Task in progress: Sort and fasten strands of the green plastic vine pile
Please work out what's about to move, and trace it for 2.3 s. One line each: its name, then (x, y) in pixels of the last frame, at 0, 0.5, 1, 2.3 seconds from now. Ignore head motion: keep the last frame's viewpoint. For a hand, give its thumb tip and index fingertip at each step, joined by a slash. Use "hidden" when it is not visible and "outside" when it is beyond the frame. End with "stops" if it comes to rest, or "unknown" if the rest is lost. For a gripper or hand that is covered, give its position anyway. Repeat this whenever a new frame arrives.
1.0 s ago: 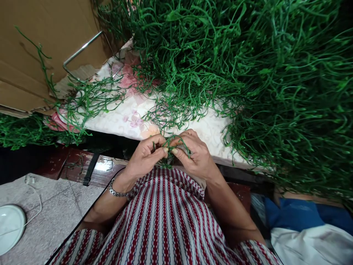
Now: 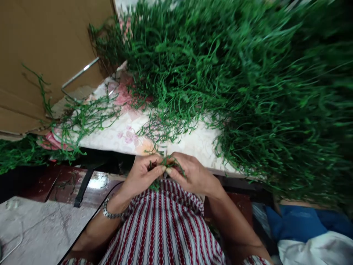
green plastic vine sprig: (167, 166) (179, 172) (179, 179) (166, 199)
left hand: (165, 165)/(160, 173) (171, 170)/(168, 178) (171, 173)/(168, 186) (164, 179)/(166, 189)
right hand: (168, 169)/(169, 169) (173, 178)/(175, 175) (173, 182)/(180, 184) (192, 166)/(188, 182)

